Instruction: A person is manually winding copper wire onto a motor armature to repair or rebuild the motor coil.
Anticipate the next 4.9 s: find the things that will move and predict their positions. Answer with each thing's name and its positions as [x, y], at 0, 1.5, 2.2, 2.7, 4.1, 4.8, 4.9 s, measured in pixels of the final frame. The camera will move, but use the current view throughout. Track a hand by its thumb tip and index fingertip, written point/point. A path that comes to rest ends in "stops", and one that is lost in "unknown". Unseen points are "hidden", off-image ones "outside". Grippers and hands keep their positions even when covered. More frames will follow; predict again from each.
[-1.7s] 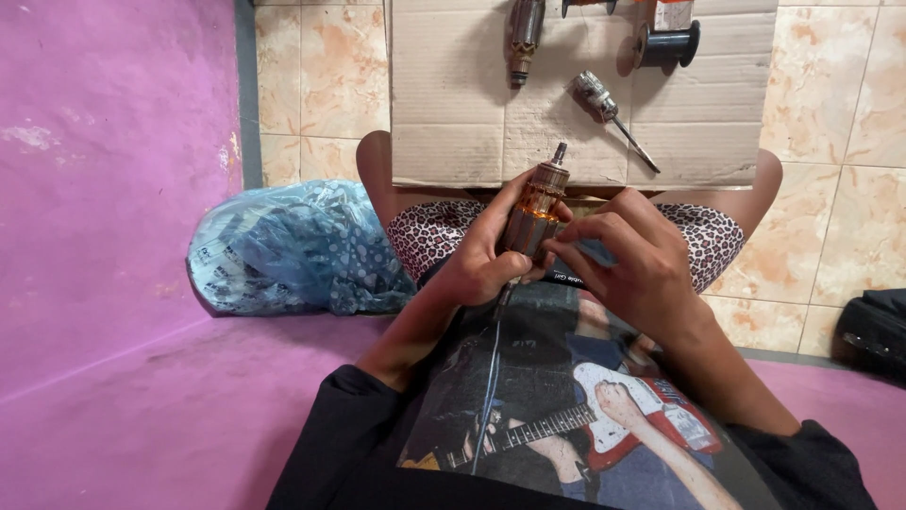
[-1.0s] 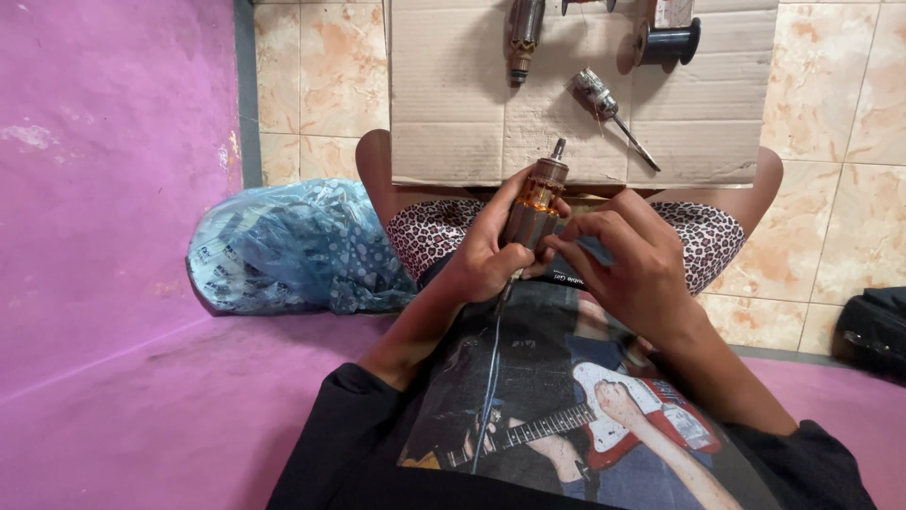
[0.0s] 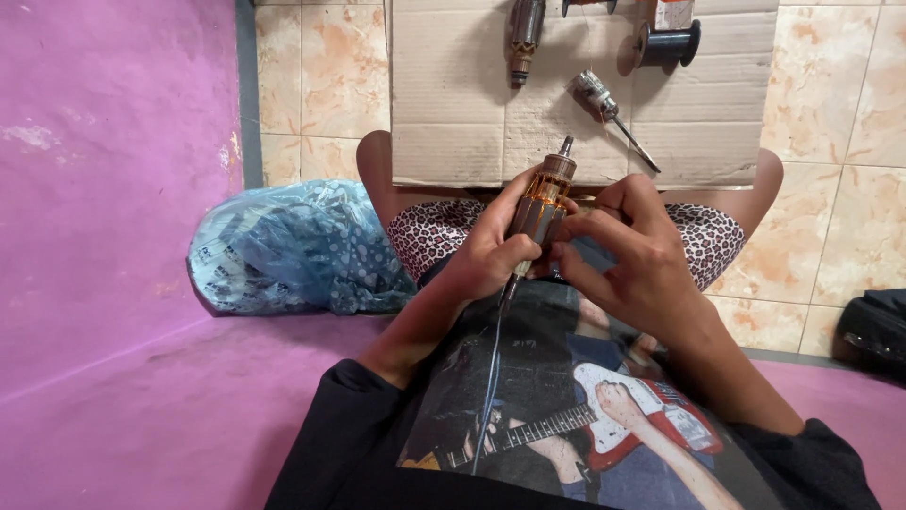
motor armature with copper windings: [537, 218] [546, 217] [550, 219] [550, 219] [528, 194] stops
thin copper wire strand: [596, 120] [593, 134] [587, 126] [590, 125] [620, 162] [620, 175] [620, 175]
left hand: [530, 248]/[551, 160] [533, 237]/[567, 183] [548, 253]/[571, 178] [538, 249]/[569, 174] [530, 218]/[516, 130] [524, 212]/[522, 132] [527, 214]/[525, 134]
right hand: [553, 240]/[559, 232] [562, 229]/[570, 219] [554, 232]/[554, 223] [552, 237]/[555, 225] [553, 242]/[553, 236] [544, 250]/[541, 244] [547, 252]/[544, 247]

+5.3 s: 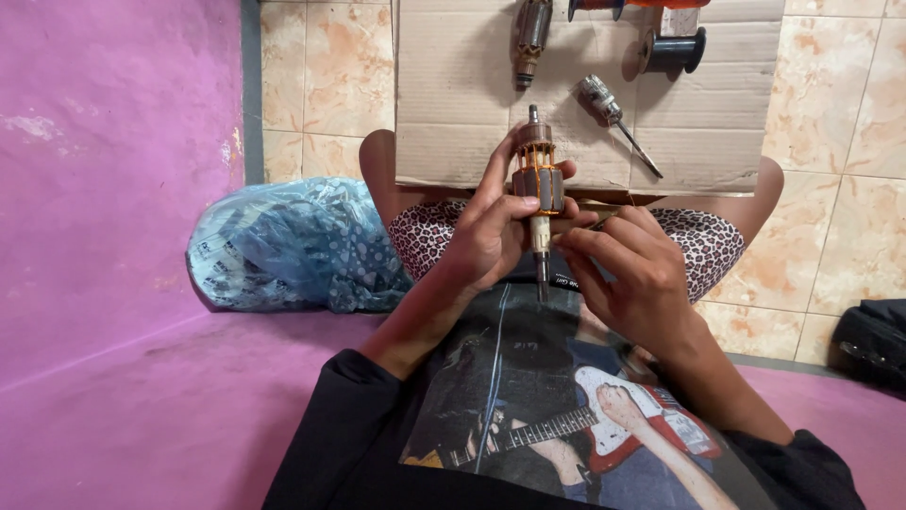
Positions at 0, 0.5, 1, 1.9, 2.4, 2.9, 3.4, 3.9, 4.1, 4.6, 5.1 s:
motor armature with copper windings: [538, 190] [542, 181] [544, 198] [539, 201] [535, 193] [535, 196] [533, 208] [534, 216] [537, 223] [548, 228] [563, 231]
thin copper wire strand: [628, 177] [623, 172] [611, 122] [592, 112] [587, 115] [626, 186] hidden hidden hidden hidden hidden
left hand: [535, 199]/[526, 121] [531, 174]/[525, 108] [530, 171]/[562, 152] [522, 214]/[559, 147] [528, 219]/[551, 135] [531, 223]/[552, 138] [529, 237]/[553, 152] [533, 245]/[559, 161] [531, 254]/[562, 178] [566, 254]/[556, 141] [578, 250]/[590, 176]
right hand: [562, 241]/[559, 235] [569, 234]/[555, 234] [584, 230]/[582, 227] [575, 237]/[577, 238] [564, 225]/[562, 207] [577, 227]/[548, 223] [559, 231]/[555, 222] [553, 228]/[560, 225] [565, 224]/[574, 220] [592, 204]/[602, 200] [609, 187]/[622, 183]

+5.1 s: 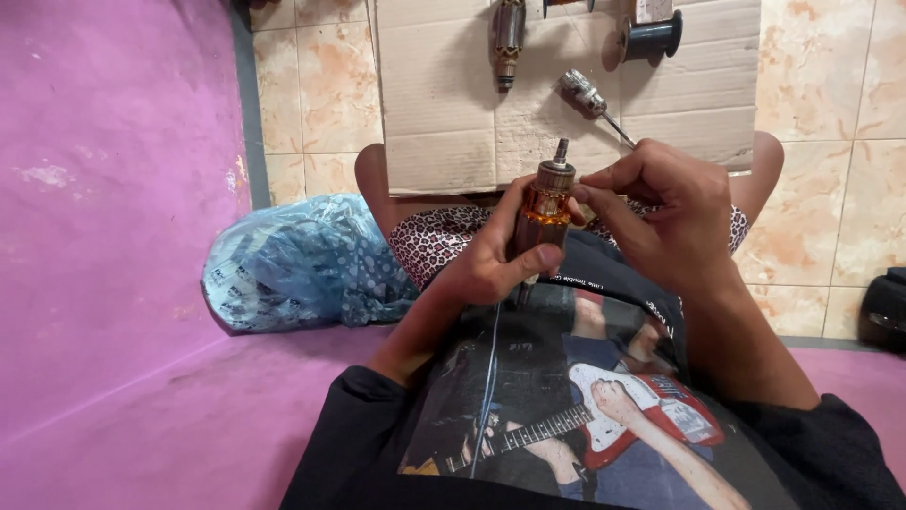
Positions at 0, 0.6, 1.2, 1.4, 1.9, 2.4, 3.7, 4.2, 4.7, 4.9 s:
motor armature with copper windings: [541, 231] [543, 240] [534, 237] [529, 239] [523, 244] [520, 246] [516, 246] [513, 243] [514, 232] [518, 224]
thin copper wire strand: hidden hidden hidden [577, 126] [577, 126] [577, 131] [586, 165] stops
left hand: [556, 248]/[563, 174] [555, 266]/[554, 187] [554, 251]/[554, 206] [537, 232]/[550, 206] [521, 214]/[543, 193] [517, 211]/[541, 200] [514, 201]/[539, 202] [498, 197]/[533, 205] [540, 232]/[515, 183] [532, 221]/[519, 176]
right hand: [581, 184]/[592, 178] [568, 192]/[578, 187] [550, 199]/[563, 199] [542, 203]/[555, 201] [537, 217]/[558, 216] [537, 220]/[558, 223] [533, 248]/[548, 252] [532, 264]/[552, 267] stops

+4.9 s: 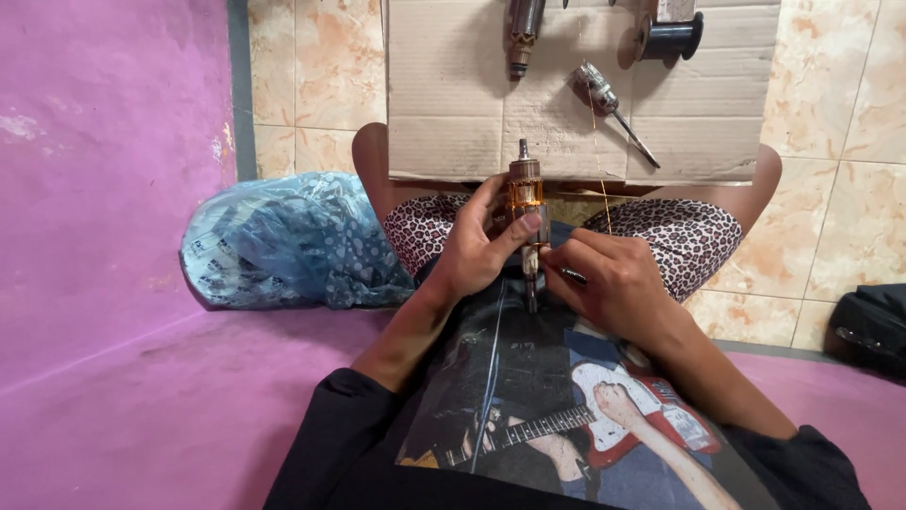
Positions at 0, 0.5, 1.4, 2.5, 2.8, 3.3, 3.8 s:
motor armature with copper windings: [528, 221] [526, 212] [525, 207] [533, 223] [533, 222] [541, 233] [548, 235]
thin copper wire strand: [600, 167] [600, 165] [597, 153] [614, 143] [615, 140] [605, 135] hidden
left hand: [544, 220]/[530, 172] [538, 207]/[536, 164] [531, 231]/[535, 151] [535, 248]/[562, 168] [534, 249]/[557, 170] [531, 260]/[567, 195] [538, 266]/[560, 157]
right hand: [539, 262]/[558, 266] [537, 256]/[554, 260] [542, 243]/[562, 255] [560, 236]/[565, 226] [561, 237]/[567, 228] [566, 222]/[575, 215] [581, 208]/[595, 204]

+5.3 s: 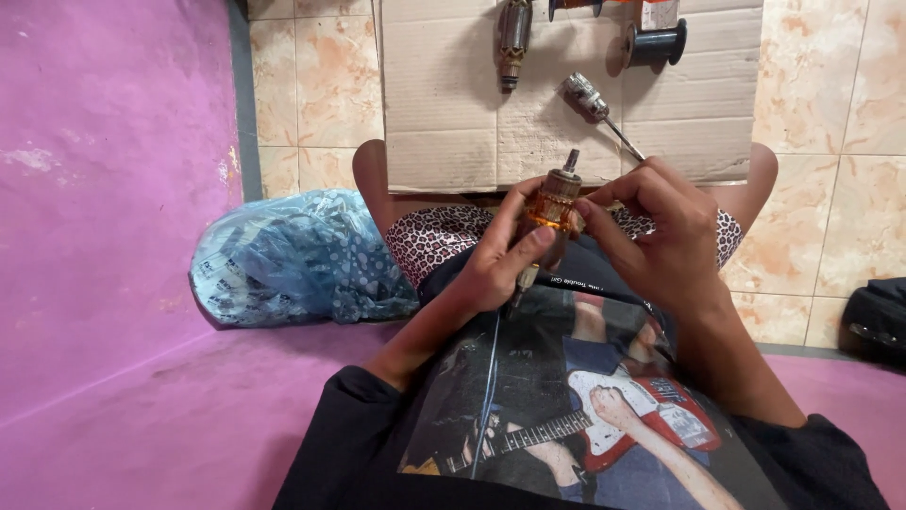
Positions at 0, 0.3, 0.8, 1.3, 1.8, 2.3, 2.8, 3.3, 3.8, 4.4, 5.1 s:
motor armature with copper windings: [544, 237] [538, 229] [526, 212] [523, 205] [520, 199] [514, 197] [524, 225] [532, 225] [533, 225] [537, 229] [541, 239]
thin copper wire strand: hidden hidden [592, 173] [593, 175] [590, 175] [587, 170] [583, 137] [585, 137] [580, 142] [577, 146] hidden
left hand: [547, 229]/[560, 174] [530, 214]/[549, 170] [516, 193]/[530, 150] [509, 185]/[521, 143] [503, 179]/[515, 139] [493, 171]/[516, 150] [509, 197]/[520, 196] [515, 202]/[542, 188] [542, 251]/[551, 179] [549, 253]/[543, 172] [552, 263]/[546, 178]
right hand: [575, 199]/[591, 196] [575, 210]/[579, 204] [561, 223]/[555, 215] [551, 230]/[548, 227] [544, 233]/[538, 234] [537, 241]/[536, 235] [547, 262]/[553, 261] [551, 266]/[558, 259] [552, 268]/[560, 267] [565, 246]/[565, 241] [561, 228]/[568, 224]

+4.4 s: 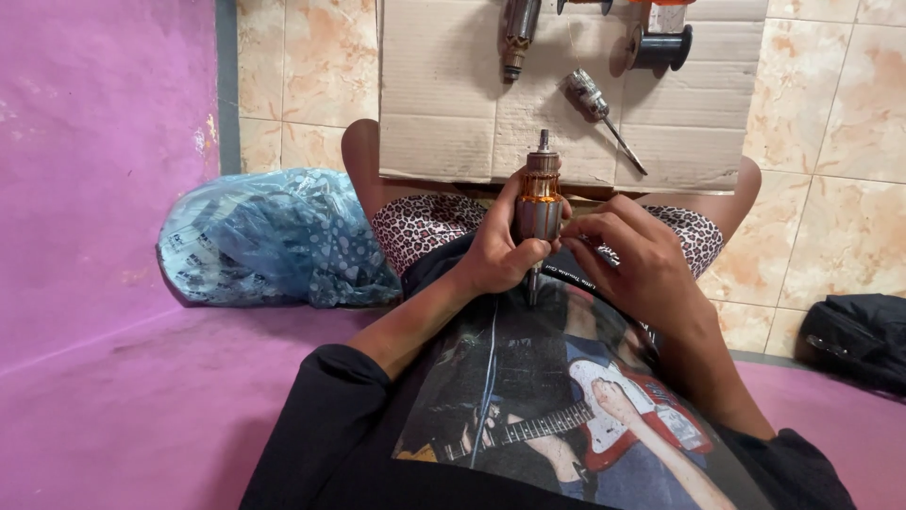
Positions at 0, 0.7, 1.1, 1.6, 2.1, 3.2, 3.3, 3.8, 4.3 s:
left hand: [549, 243]/[548, 160] [551, 253]/[553, 166] [554, 258]/[554, 171] [556, 265]/[554, 175] [538, 268]/[558, 182] [522, 191]/[542, 178] [517, 186]/[541, 178] [513, 182]/[541, 178] [509, 179]/[546, 178]
right hand: [569, 236]/[570, 231] [567, 217]/[575, 214] [575, 199]/[583, 198] [571, 182]/[583, 181] [567, 192]/[573, 189] [552, 253]/[558, 255] [549, 255]/[557, 257] [548, 265]/[553, 265] [542, 263]/[554, 259]

